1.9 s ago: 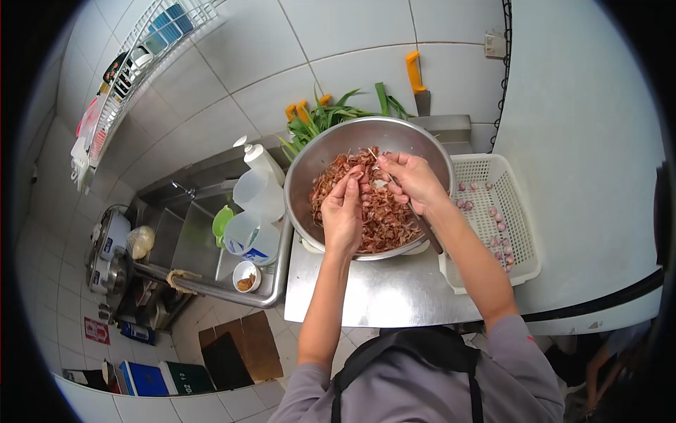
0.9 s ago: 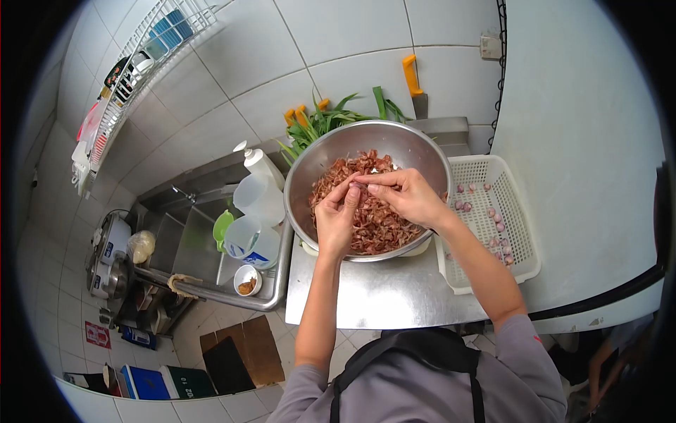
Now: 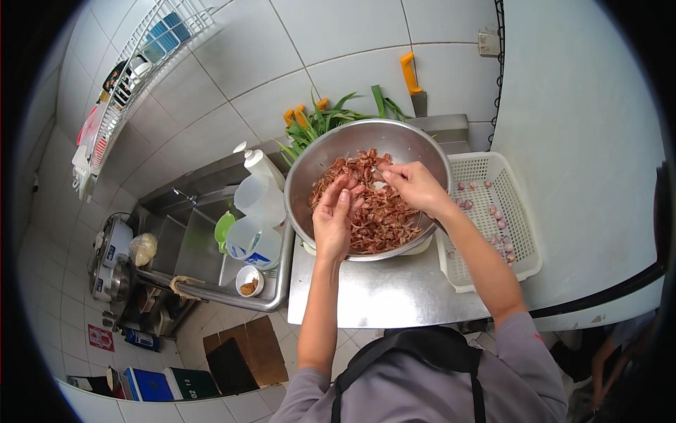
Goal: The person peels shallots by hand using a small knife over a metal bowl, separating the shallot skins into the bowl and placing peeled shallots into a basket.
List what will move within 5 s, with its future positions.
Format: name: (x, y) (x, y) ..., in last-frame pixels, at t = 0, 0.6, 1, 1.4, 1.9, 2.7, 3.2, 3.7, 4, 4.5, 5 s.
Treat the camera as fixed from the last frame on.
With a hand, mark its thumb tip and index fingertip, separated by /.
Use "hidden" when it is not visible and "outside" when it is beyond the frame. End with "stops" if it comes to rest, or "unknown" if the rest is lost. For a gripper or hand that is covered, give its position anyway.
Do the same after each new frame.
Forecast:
small knife with dark brown handle: (416, 206) (399, 217) (403, 220) (402, 226) (416, 236) (463, 196) (473, 193) (469, 194) (457, 191) stops
left hand: (346, 191)/(344, 176) (332, 193)/(346, 188) (340, 195)/(342, 185) (342, 201)/(345, 191) (343, 202)/(349, 189) (408, 201)/(412, 180) (385, 185)/(391, 180) (396, 186)/(396, 163) (377, 230)/(385, 216) (342, 182)/(346, 180) (364, 187)/(359, 185)
right hand: (385, 174)/(381, 165) (363, 201)/(351, 189) (368, 197)/(355, 183) (365, 208)/(350, 194) (374, 195)/(360, 183) (427, 160)/(415, 153) (442, 159)/(429, 153) (441, 162)/(430, 158) (424, 161)/(413, 157) stops

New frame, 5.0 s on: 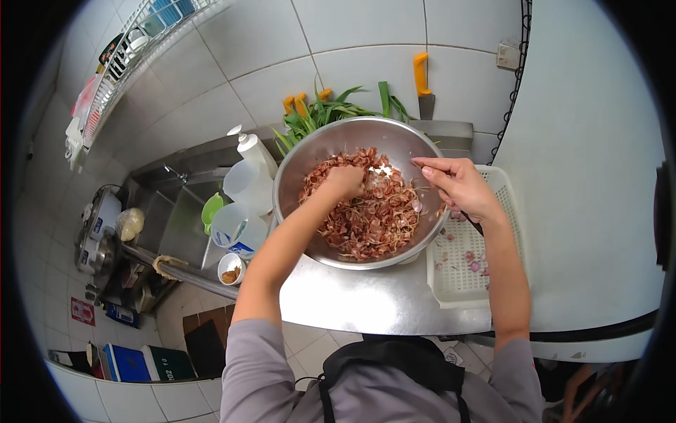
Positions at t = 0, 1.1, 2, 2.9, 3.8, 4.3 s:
small knife with dark brown handle: (456, 206) (410, 221) (410, 198) (396, 234) (392, 202) (416, 212)
small pale pink shallot: hidden (364, 161) (344, 171) (341, 171) (341, 179) (347, 175)
left hand: (358, 188)/(354, 185) (357, 163)/(364, 151) (337, 172)/(343, 160) (343, 179)/(337, 162) (338, 185)/(335, 166) (342, 180)/(346, 165)
right hand: (425, 170)/(415, 164) (374, 161)/(370, 164) (378, 174)/(380, 155) (352, 178)/(345, 175) (365, 187)/(351, 158) (383, 193)/(374, 161)

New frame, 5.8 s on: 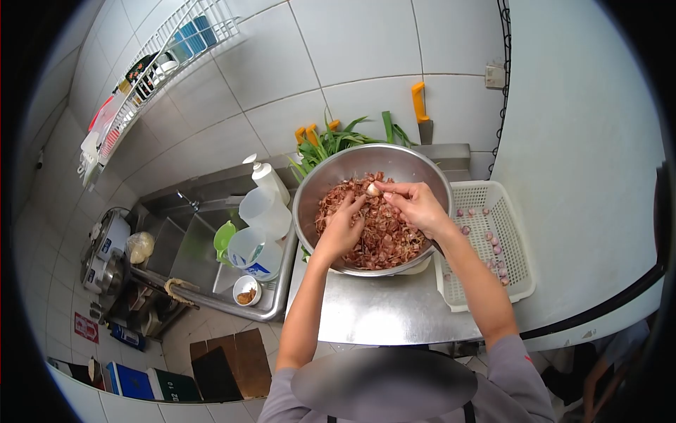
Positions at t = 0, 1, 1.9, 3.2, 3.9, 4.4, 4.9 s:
small knife with dark brown handle: (420, 227) (408, 222) (412, 224) (418, 235) (413, 235) (418, 242) (412, 238)
small pale pink shallot: (374, 189) (366, 200) (370, 203) (364, 218) (374, 226) (371, 216) (368, 220)
left hand: (368, 220)/(362, 197) (365, 204)/(369, 193) (369, 207)/(369, 196) (368, 224)/(363, 211) (376, 230)/(372, 218) (375, 223)/(374, 207) (370, 223)/(367, 212)
right hand: (387, 196)/(376, 186) (379, 210)/(369, 194) (380, 208)/(370, 194) (380, 225)/(367, 213) (384, 232)/(371, 218) (387, 214)/(376, 207) (381, 226)/(368, 215)

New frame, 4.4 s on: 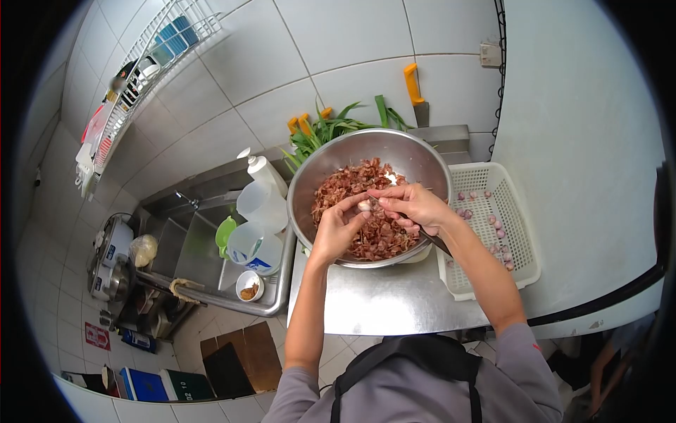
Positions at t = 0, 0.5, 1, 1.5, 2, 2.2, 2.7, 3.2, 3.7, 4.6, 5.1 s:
small knife with dark brown handle: (416, 231) (409, 227) (412, 241) (410, 232) (407, 232) (408, 227) (419, 233) (407, 222) (416, 235) (464, 187) (459, 206)
small pale pink shallot: (365, 205) (363, 210) (358, 203) (349, 198) (353, 197) (357, 194) (351, 201) (362, 211) (361, 205) hidden hidden
left hand: (370, 213)/(368, 196) (365, 213)/(362, 202) (358, 205)/(358, 193) (345, 200)/(346, 191) (346, 201)/(347, 192) (349, 201)/(351, 191) (349, 203)/(350, 190) (362, 210)/(355, 198) (362, 210)/(355, 198) (453, 227)/(453, 213) (332, 189)/(337, 184)
right hand: (382, 203)/(370, 196) (375, 216)/(363, 205) (370, 205)/(357, 198) (374, 204)/(365, 181) (371, 205)/(358, 194) (373, 198)/(361, 188) (383, 189)/(373, 179) (372, 212)/(360, 195) (375, 207)/(361, 200) (428, 165)/(419, 156) (433, 193)/(413, 184)

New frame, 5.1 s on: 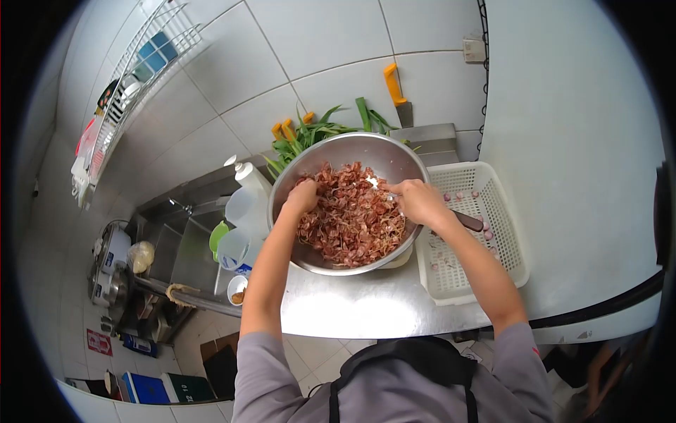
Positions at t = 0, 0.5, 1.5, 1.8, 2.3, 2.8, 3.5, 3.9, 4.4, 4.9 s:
small knife with dark brown handle: (437, 210) (439, 211) (389, 238) (381, 238) (378, 241) (397, 224) (398, 228) (384, 230) (377, 237) (377, 249)
small pink shallot: hidden hidden (333, 180) (336, 187) (329, 192) (334, 193) (365, 201) (342, 196) (339, 201) (335, 199)
left hand: (313, 195)/(318, 189) (337, 192)/(334, 188) (331, 184)/(337, 179) (335, 192)/(342, 181) (322, 194)/(326, 179) (326, 194)/(336, 187) (363, 204)/(364, 189) (335, 199)/(337, 186) (340, 206)/(338, 189) (335, 200)/(336, 185)
right hand: (409, 198)/(389, 189) (401, 194)/(391, 186) (347, 194)/(340, 184) (346, 191)/(349, 191) (342, 193)/(344, 197) (364, 197)/(363, 196) (377, 210)/(382, 177) (358, 211)/(352, 188) (348, 206)/(344, 193) (344, 198)/(342, 196)

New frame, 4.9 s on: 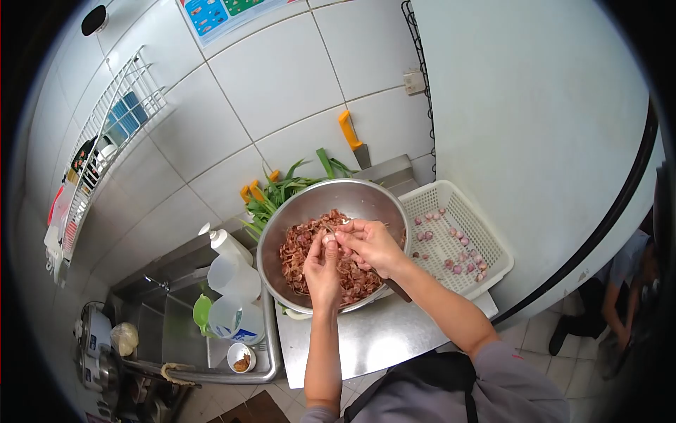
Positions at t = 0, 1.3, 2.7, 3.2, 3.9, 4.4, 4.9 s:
small knife with dark brown handle: (379, 274) (375, 258) (385, 255) (379, 257) (397, 246) (387, 253) (383, 245)
small pink shallot: (330, 240) (331, 243) (331, 241) (333, 245) (326, 245) (332, 244) (348, 235)
left hand: (331, 240)/(326, 228) (326, 244)/(333, 234) (338, 245)/(324, 234) (337, 247)/(327, 236) (328, 250)/(321, 237) (334, 246)/(327, 233) (348, 240)/(344, 223)
right hand: (339, 236)/(336, 235) (344, 249)/(334, 235) (354, 246)/(342, 227) (349, 249)/(336, 238) (356, 236)/(348, 220) (348, 250)/(335, 239) (366, 233)/(358, 224)

